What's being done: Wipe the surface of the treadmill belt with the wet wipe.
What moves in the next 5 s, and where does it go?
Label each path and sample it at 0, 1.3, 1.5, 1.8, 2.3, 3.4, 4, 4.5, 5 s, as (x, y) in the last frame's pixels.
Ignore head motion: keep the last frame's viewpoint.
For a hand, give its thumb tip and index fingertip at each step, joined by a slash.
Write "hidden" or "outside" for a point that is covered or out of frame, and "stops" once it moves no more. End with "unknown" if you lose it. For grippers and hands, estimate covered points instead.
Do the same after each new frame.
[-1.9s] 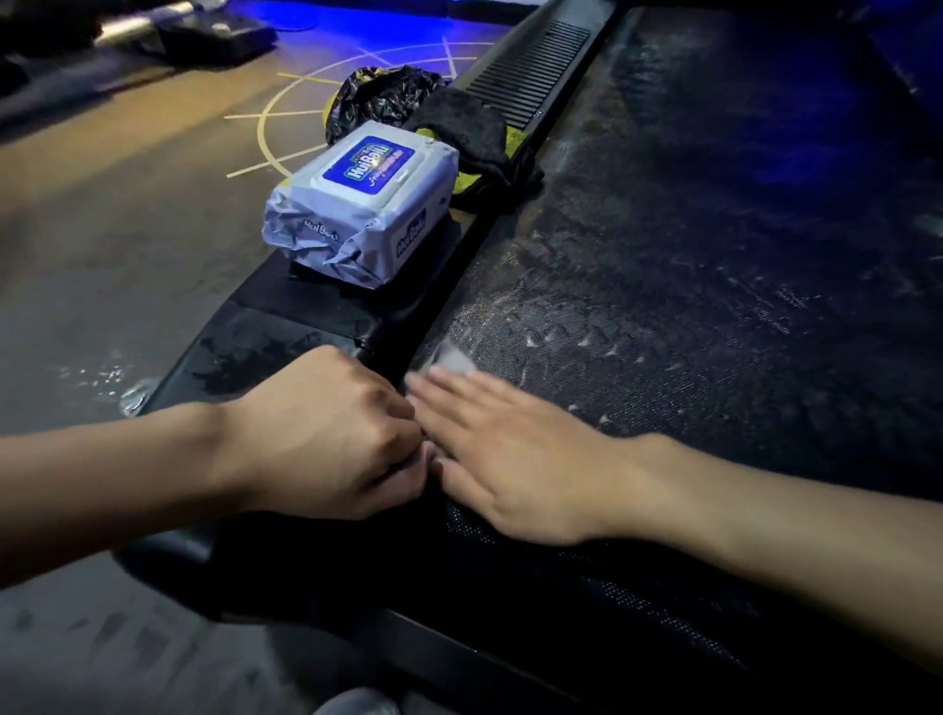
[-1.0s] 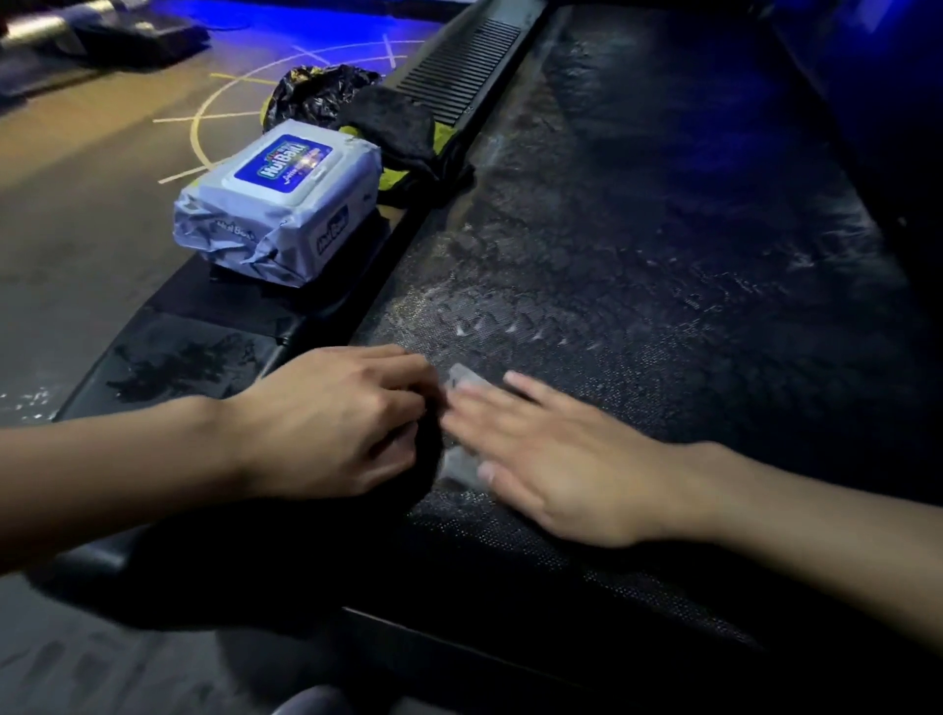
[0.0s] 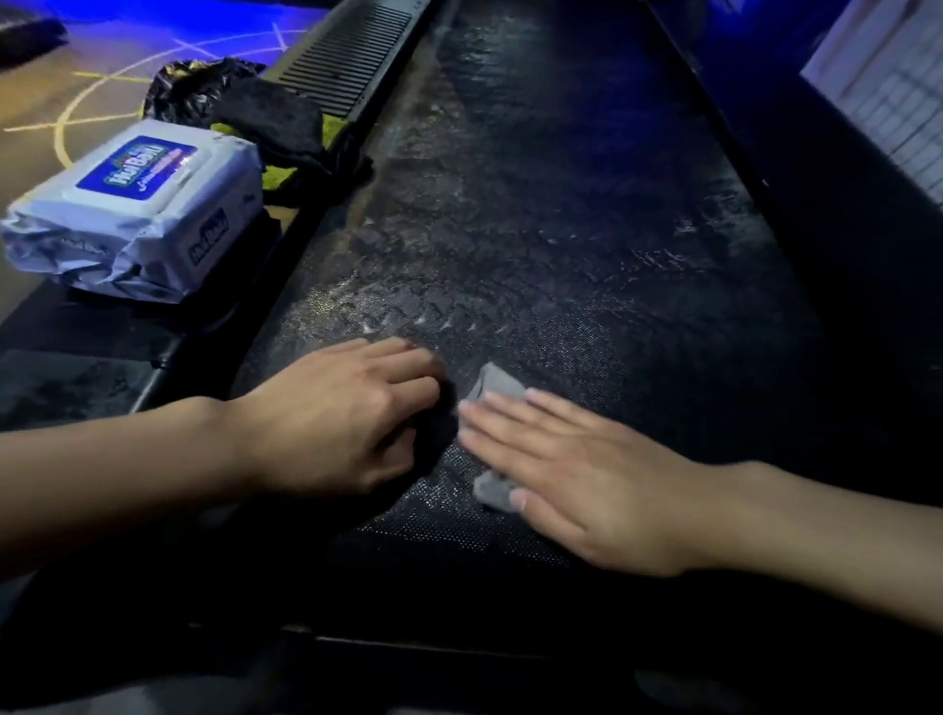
grey-white wet wipe: (497, 431) (640, 417) (653, 437) (683, 433) (762, 485) (751, 505) (644, 493) (534, 492) (419, 482)
left hand: (419, 436)/(424, 413) (573, 459)/(554, 414) (575, 458)/(573, 411) (622, 461)/(603, 417) (668, 478)/(677, 437) (666, 520)/(667, 473) (574, 478)/(574, 446) (510, 446)/(509, 419) (403, 430)/(427, 400)
right hand: (508, 480)/(461, 414) (654, 458)/(611, 388) (670, 474)/(626, 403) (706, 472)/(657, 400) (780, 530)/(731, 442) (743, 554)/(745, 475) (636, 542)/(642, 456) (530, 549)/(523, 464) (409, 533)/(412, 459)

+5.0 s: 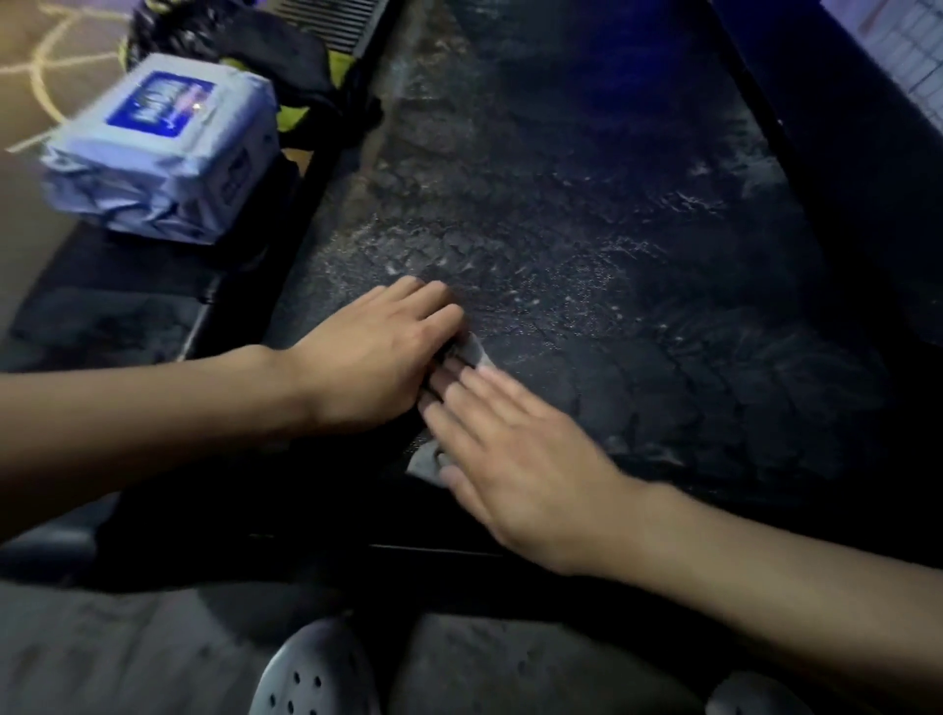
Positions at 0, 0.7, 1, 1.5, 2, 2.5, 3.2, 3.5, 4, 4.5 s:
grey-white wet wipe: (449, 410) (280, 470) (318, 472) (683, 412) (735, 340) (372, 245) (681, 246) (668, 210) (384, 146) (653, 149)
left hand: (434, 362)/(452, 337) (296, 326)/(340, 317) (371, 329)/(377, 333) (662, 345)/(643, 343) (623, 369)/(627, 355) (322, 326)/(320, 345) (579, 281)/(581, 243) (552, 271)/(560, 225) (468, 269)/(474, 271) (521, 199)/(511, 177)
right hand: (444, 453)/(441, 391) (284, 467)/(283, 416) (343, 473)/(343, 423) (680, 432)/(702, 374) (701, 347)/(743, 306) (346, 298)/(338, 231) (691, 239)/(721, 209) (648, 206)/(691, 182) (349, 171)/(364, 141) (647, 138)/(677, 120)

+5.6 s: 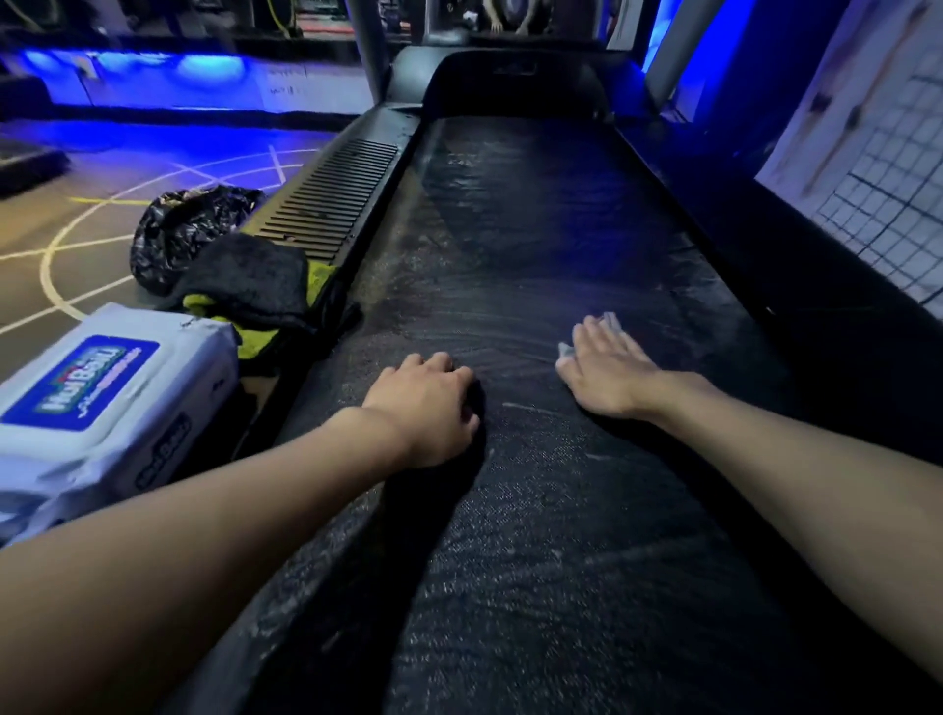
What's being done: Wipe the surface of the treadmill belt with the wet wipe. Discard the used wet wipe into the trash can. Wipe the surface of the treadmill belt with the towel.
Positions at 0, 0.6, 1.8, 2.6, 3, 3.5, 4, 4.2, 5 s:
grey-white wet wipe: (586, 339) (356, 511) outside outside outside outside outside hidden hidden
dark grey and yellow towel: (258, 289) (258, 289) (258, 289) (264, 281) (349, 211) outside hidden hidden outside
left hand: (479, 412)/(469, 377) (312, 557)/(339, 475) (116, 402)/(131, 403) (257, 278)/(228, 262) (343, 186)/(330, 173) unknown
right hand: (561, 353)/(577, 323) (389, 486)/(362, 487) (132, 441)/(132, 446) (290, 319)/(292, 302) (404, 209)/(424, 223) outside unknown

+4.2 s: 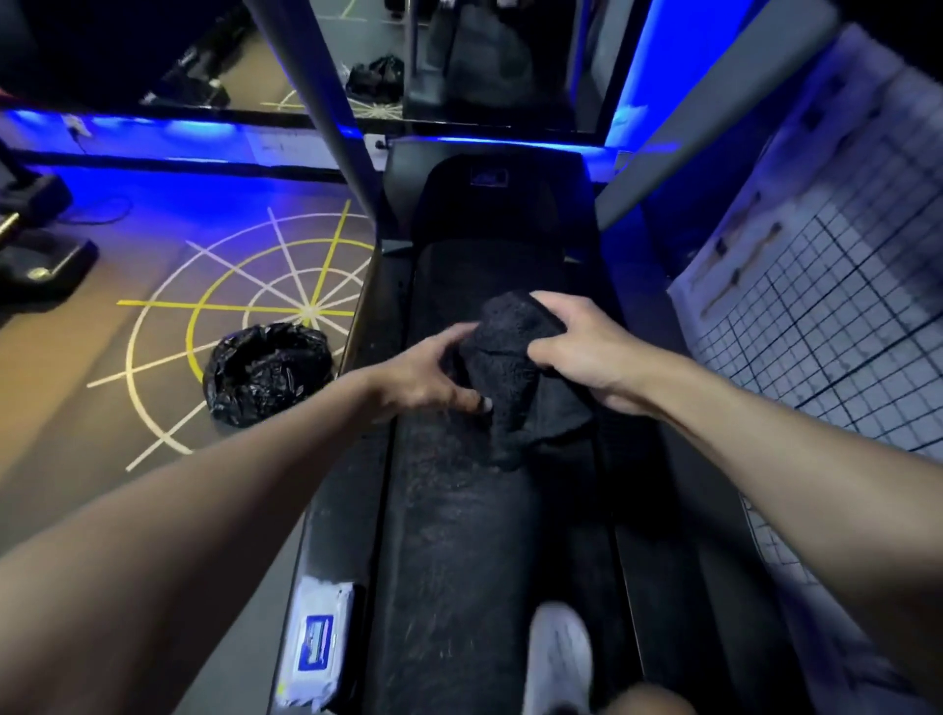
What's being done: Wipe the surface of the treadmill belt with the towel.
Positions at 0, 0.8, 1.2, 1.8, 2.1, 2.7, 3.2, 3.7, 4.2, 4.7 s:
dark grey and yellow towel: (516, 376) (525, 89) (494, 49) (473, 192) (479, 241) (446, 231) (450, 226) (537, 235) (534, 242) (474, 237)
left hand: (486, 407)/(497, 354) (514, 90)/(522, 96) (469, 78)/(478, 63) (455, 182)/(462, 185) (465, 230)/(475, 235) (455, 262)/(438, 251) (456, 281)/(450, 252) (493, 276)/(481, 250) (471, 280)/(461, 253) (461, 277)/(440, 263)
right hand: (530, 356)/(496, 330) (543, 65)/(520, 108) (523, 88)/(514, 58) (485, 171)/(473, 187) (472, 238)/(478, 230) (445, 229)/(449, 210) (454, 236)/(448, 223) (541, 247)/(537, 234) (526, 253)/(538, 245) (466, 246)/(473, 236)

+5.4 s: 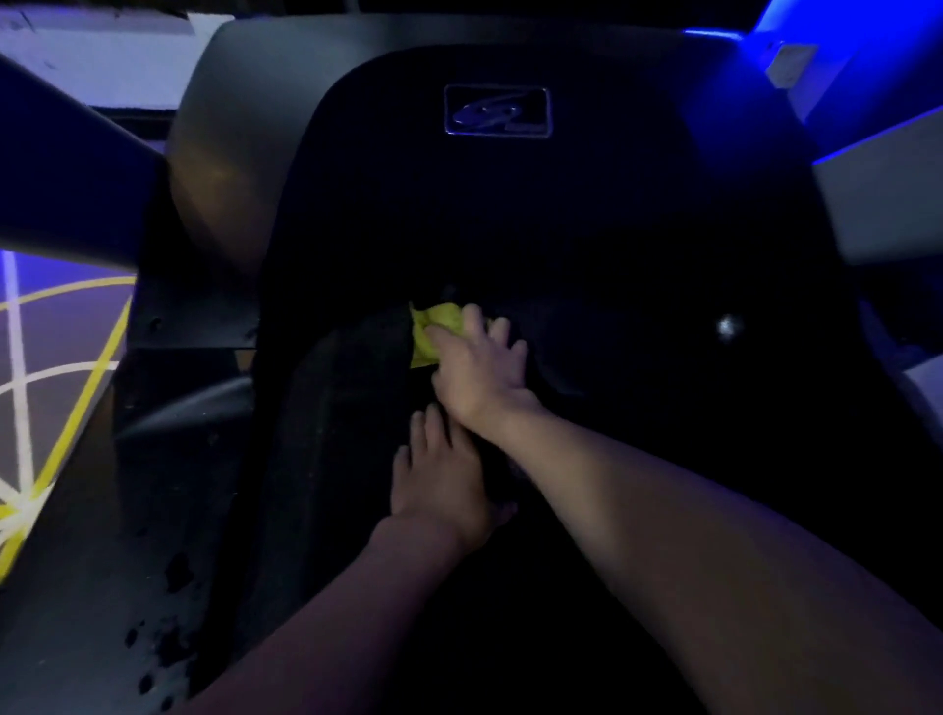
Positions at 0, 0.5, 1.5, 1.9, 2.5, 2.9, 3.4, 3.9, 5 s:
dark grey and yellow towel: (442, 336) (703, 361) (578, 345) (503, 366) (375, 403) (516, 379) (715, 390) (664, 388) (329, 446)
left hand: (517, 499)/(452, 395) (583, 514)/(530, 402) (454, 595)/(379, 464) unknown
right hand: (446, 360)/(429, 330) (678, 409)/(703, 343) (550, 390)/(572, 348) unknown

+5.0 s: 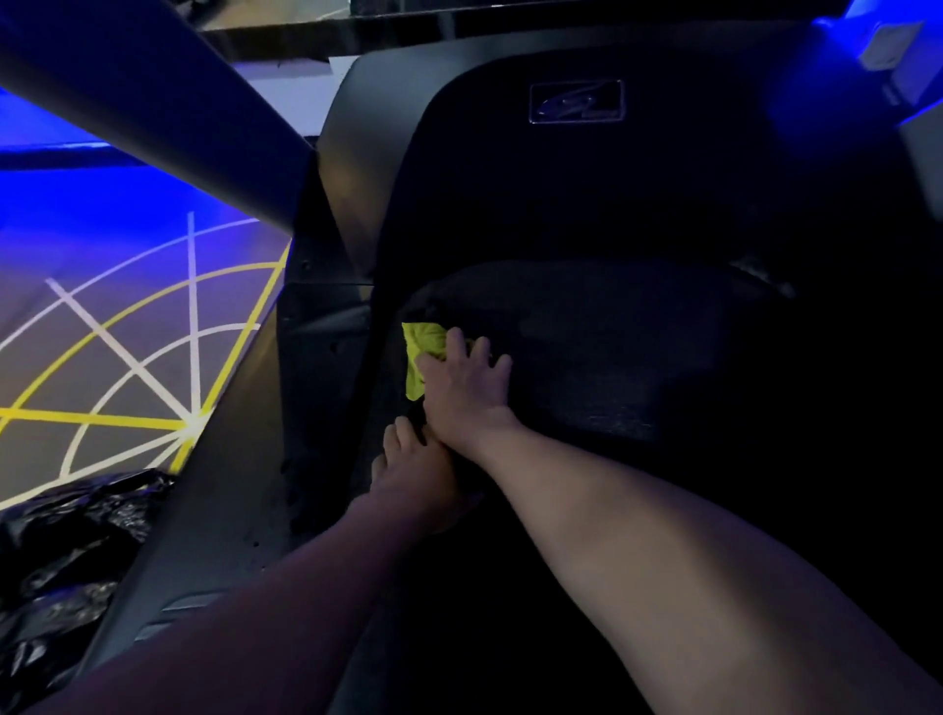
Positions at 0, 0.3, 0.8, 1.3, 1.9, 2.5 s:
dark grey and yellow towel: (426, 357) (583, 344) (785, 361) (606, 355) (371, 377) (542, 384)
left hand: (487, 491)/(435, 412) (571, 468)/(529, 421) (669, 518)/(629, 414) (563, 507)/(558, 440) (383, 527)/(385, 506) (561, 532)/(546, 505)
right hand: (432, 386)/(427, 362) (584, 382)/(573, 350) (769, 404)/(778, 363) (582, 401)/(594, 361) (359, 426)/(359, 378) (546, 421)/(532, 387)

